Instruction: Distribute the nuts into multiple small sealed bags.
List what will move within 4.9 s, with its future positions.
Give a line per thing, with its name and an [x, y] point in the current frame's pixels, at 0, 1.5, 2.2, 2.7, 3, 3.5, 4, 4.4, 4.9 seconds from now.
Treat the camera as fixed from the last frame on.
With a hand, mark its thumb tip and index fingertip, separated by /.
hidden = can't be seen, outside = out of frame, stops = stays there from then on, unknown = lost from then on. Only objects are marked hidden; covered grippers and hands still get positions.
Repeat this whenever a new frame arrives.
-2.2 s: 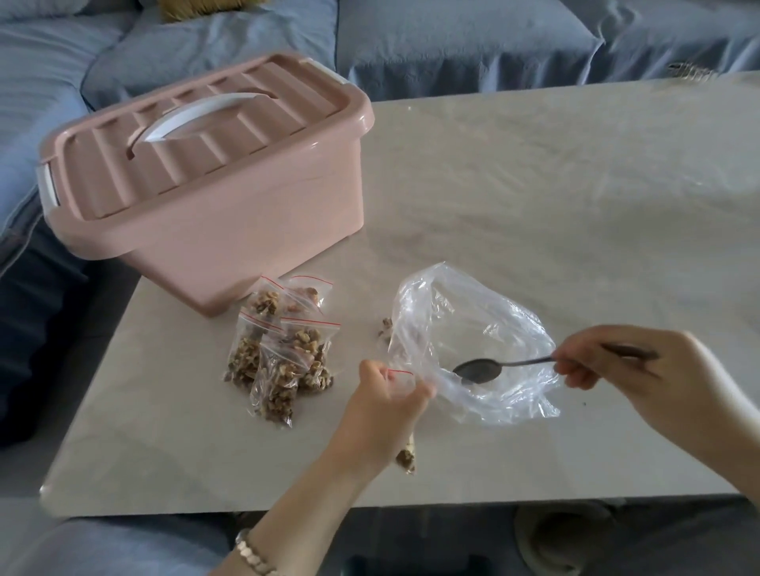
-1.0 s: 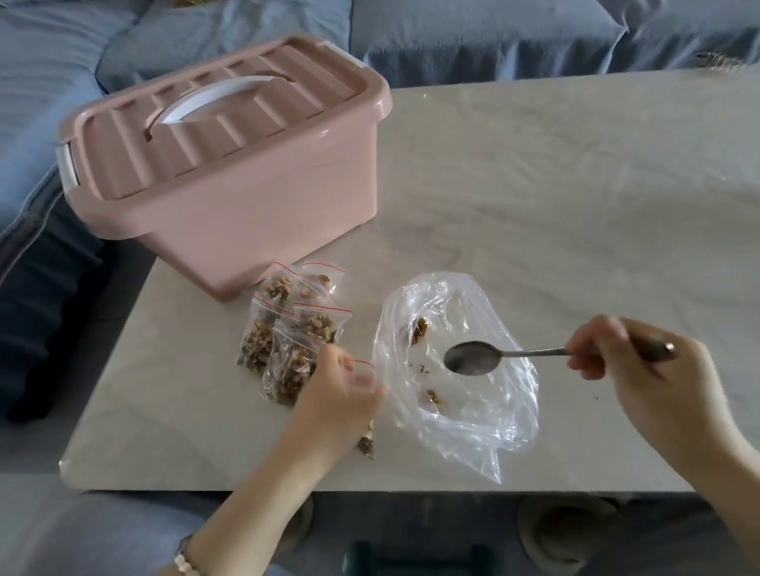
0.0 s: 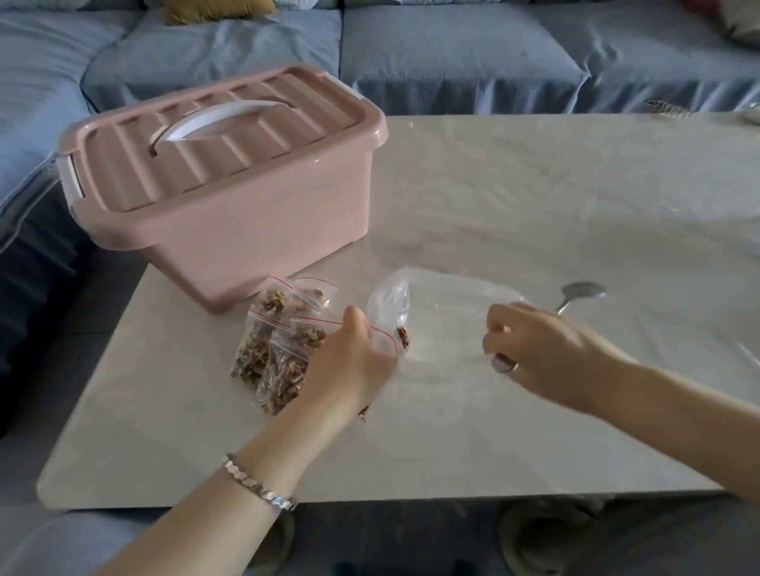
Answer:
metal spoon: [558, 310] [513, 340] [487, 372] [526, 359] [520, 328] [416, 317] [555, 309] [530, 375] [482, 381]
large clear plastic bag: [439, 318] [470, 359] stops
small zip bag of nuts: [379, 359] [389, 383] [392, 371] [367, 368] [372, 365] [381, 371] [367, 348] [380, 369] [386, 371]
left hand: [391, 334]/[370, 331] [411, 354]/[388, 351] [415, 353]/[389, 353] [393, 362]/[369, 346] [400, 363]/[383, 336] [408, 367]/[390, 344] [384, 337]/[365, 326] [401, 338]/[373, 328] [400, 359]/[378, 351]
right hand: [517, 370]/[509, 371] [558, 298]/[535, 334] [521, 355]/[491, 373] [582, 335]/[550, 361] [580, 279]/[547, 320] [413, 259]/[418, 317] [659, 233]/[577, 288] [572, 343]/[542, 373] [513, 363]/[483, 380]

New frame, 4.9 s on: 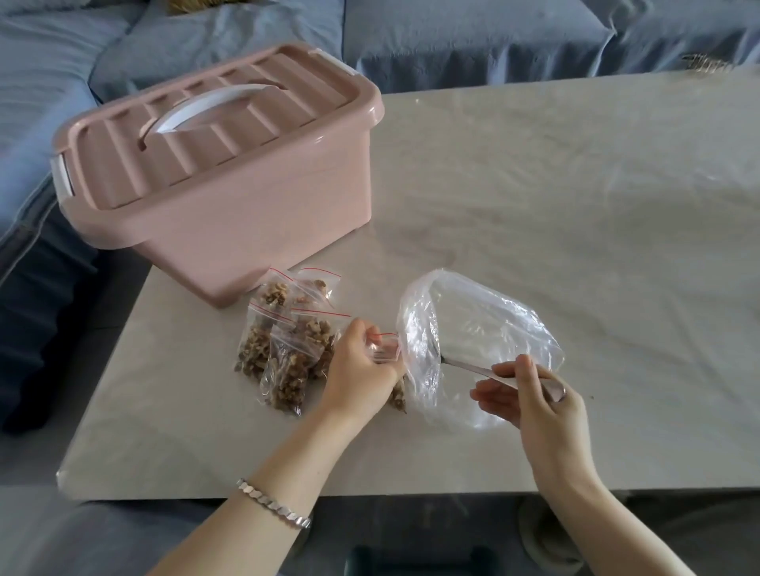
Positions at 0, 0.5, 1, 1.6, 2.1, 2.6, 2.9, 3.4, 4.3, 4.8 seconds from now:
metal spoon: [489, 373] [492, 372] [496, 372] [543, 349] [578, 321] [578, 326] [602, 295] [449, 342] [619, 304] [608, 311]
large clear plastic bag: [475, 348] [475, 348] [475, 348] [480, 342] [477, 359] [475, 303] stops
small zip bag of nuts: [388, 363] [382, 361] [364, 336] [372, 339] [353, 357] [389, 361] [402, 352] [404, 363] [368, 357] [325, 354]
left hand: [403, 350]/[379, 344] [388, 338]/[374, 337] [354, 314]/[353, 317] [396, 325]/[371, 319] [374, 344]/[357, 326] [414, 359]/[395, 347] [420, 353]/[405, 330] [433, 356]/[402, 326] [378, 328]/[354, 312] [447, 330]/[379, 285]
right hand: [522, 354]/[491, 372] [525, 352]/[498, 374] [530, 353]/[504, 373] [595, 325]/[563, 349] [660, 264]/[611, 311] [659, 287]/[603, 320] [697, 239]/[641, 285] [465, 300]/[472, 351] [737, 265]/[653, 304] [708, 278]/[632, 311]

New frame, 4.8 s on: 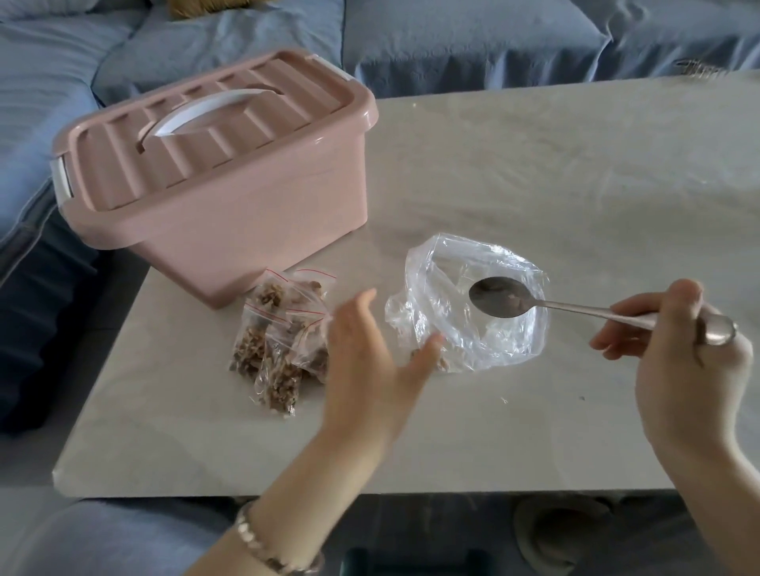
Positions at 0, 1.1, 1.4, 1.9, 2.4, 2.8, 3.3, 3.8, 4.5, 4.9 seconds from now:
metal spoon: [594, 311] [488, 371] [492, 377] [489, 385] [518, 371] [501, 381] [504, 383] [517, 376] [550, 302] [497, 314]
large clear plastic bag: [470, 304] [455, 321] [468, 317] [456, 320] [452, 323] [453, 321] [443, 323] [456, 313] [476, 291] [476, 291]
small zip bag of nuts: [315, 349] [315, 349] [315, 349] [315, 349] [315, 349] [315, 349] [315, 349] [315, 349] [338, 349] [352, 349]
left hand: [437, 330]/[371, 285] [396, 338]/[403, 332] [415, 324]/[409, 316] [405, 323]/[410, 321] [391, 327]/[386, 312] [409, 321]/[411, 314] [386, 318]/[363, 303] [406, 306]/[395, 301] [363, 322]/[330, 283] [333, 339]/[340, 333]
right hand: [689, 280]/[617, 312] [529, 377]/[496, 385] [537, 372]/[501, 384] [537, 377]/[502, 388] [569, 359]/[533, 374] [549, 373]/[513, 387] [554, 371]/[518, 386] [575, 370]/[539, 382] [623, 281]/[576, 303] [566, 284]/[526, 314]

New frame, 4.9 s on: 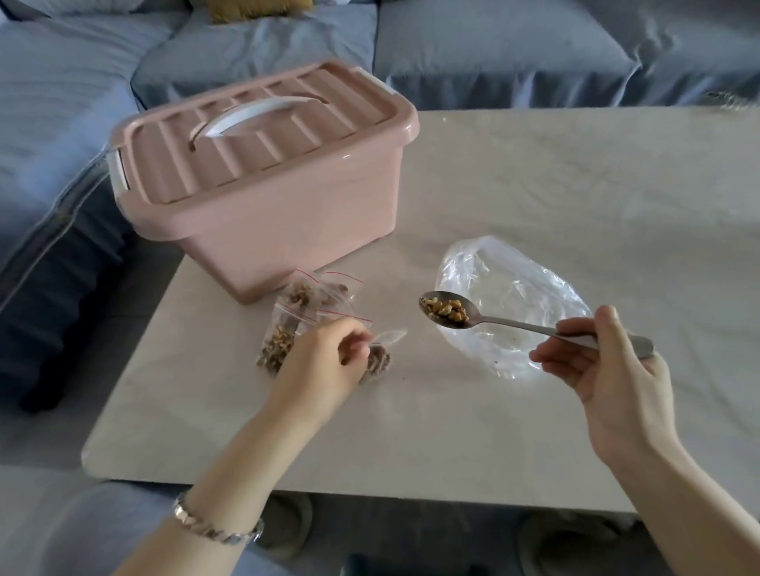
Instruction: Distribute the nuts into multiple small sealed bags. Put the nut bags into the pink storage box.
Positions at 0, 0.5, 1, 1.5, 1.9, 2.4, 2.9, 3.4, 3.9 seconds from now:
metal spoon: [530, 328] [548, 334] [572, 339] [525, 323] [461, 325] [536, 316] [533, 341] [551, 359] [551, 359]
small zip bag of nuts: [376, 353] [386, 327] [422, 356] [430, 365] [423, 357] [422, 357] [408, 352] [410, 363] [405, 374]
left hand: [363, 341]/[370, 336] [423, 339]/[365, 293] [464, 356]/[430, 319] [466, 362]/[437, 337] [459, 352]/[435, 331] [461, 352]/[431, 335] [445, 356]/[410, 334] [440, 369]/[412, 348] [436, 382]/[413, 359]
right hand: [600, 303]/[559, 330] [616, 311]/[573, 336] [644, 313]/[601, 340] [566, 262]/[541, 308] [468, 298]/[481, 338] [596, 293]/[558, 320] [553, 375]/[538, 359] [451, 370]/[442, 350] [416, 381]/[412, 382]

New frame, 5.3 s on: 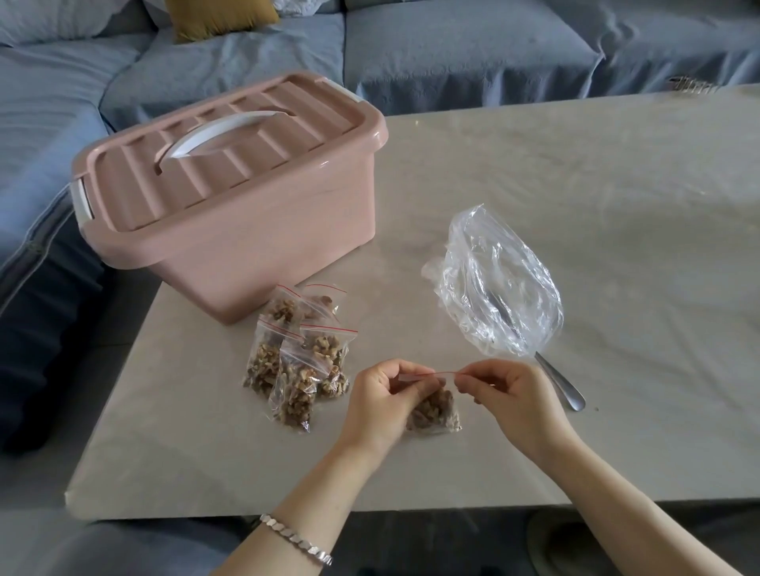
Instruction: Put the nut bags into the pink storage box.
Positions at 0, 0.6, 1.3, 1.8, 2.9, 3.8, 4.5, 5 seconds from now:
small zip bag of nuts: [432, 405] [439, 410] [436, 389] [415, 359] stops
small zip bag of nuts: [297, 390] [297, 390] [297, 390] [295, 395] [386, 385] [378, 403] [393, 407] [391, 400]
left hand: [441, 382]/[438, 377] [456, 380]/[454, 380] [389, 377]/[385, 378] [291, 361]/[303, 343] [395, 371]/[400, 360] [389, 375]/[380, 357] [400, 378]/[397, 378] [366, 381]/[367, 387]
right hand: [453, 378]/[451, 380] [448, 384]/[449, 391] [461, 353]/[456, 363] [405, 359]/[391, 334] [409, 379]/[405, 378] [398, 378]/[395, 382] [407, 384]/[403, 395] [414, 387]/[414, 387]

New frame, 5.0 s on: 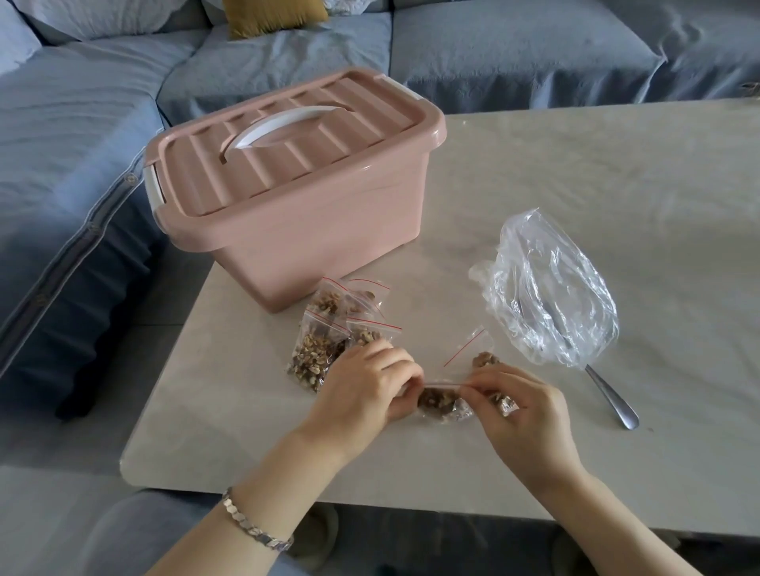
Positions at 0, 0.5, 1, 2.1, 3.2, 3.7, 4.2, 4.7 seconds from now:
small zip bag of nuts: [442, 400] [428, 403] [474, 388] [473, 364] stops
small zip bag of nuts: [372, 336] [372, 336] [372, 358] [402, 403] [416, 412] [416, 416] [410, 415] [393, 407]
left hand: [414, 379]/[414, 386] [418, 370]/[423, 376] [367, 318]/[357, 296] [403, 377]/[404, 373] [416, 387]/[417, 380] [422, 390]/[427, 391] [386, 397]/[391, 397] [373, 394]/[380, 395]
right hand: [462, 390]/[462, 390] [450, 391]/[452, 398] [483, 348]/[485, 340] [422, 382]/[421, 388] [429, 380]/[430, 389] [426, 387]/[424, 392] [434, 390]/[433, 397] [409, 399]/[404, 394]

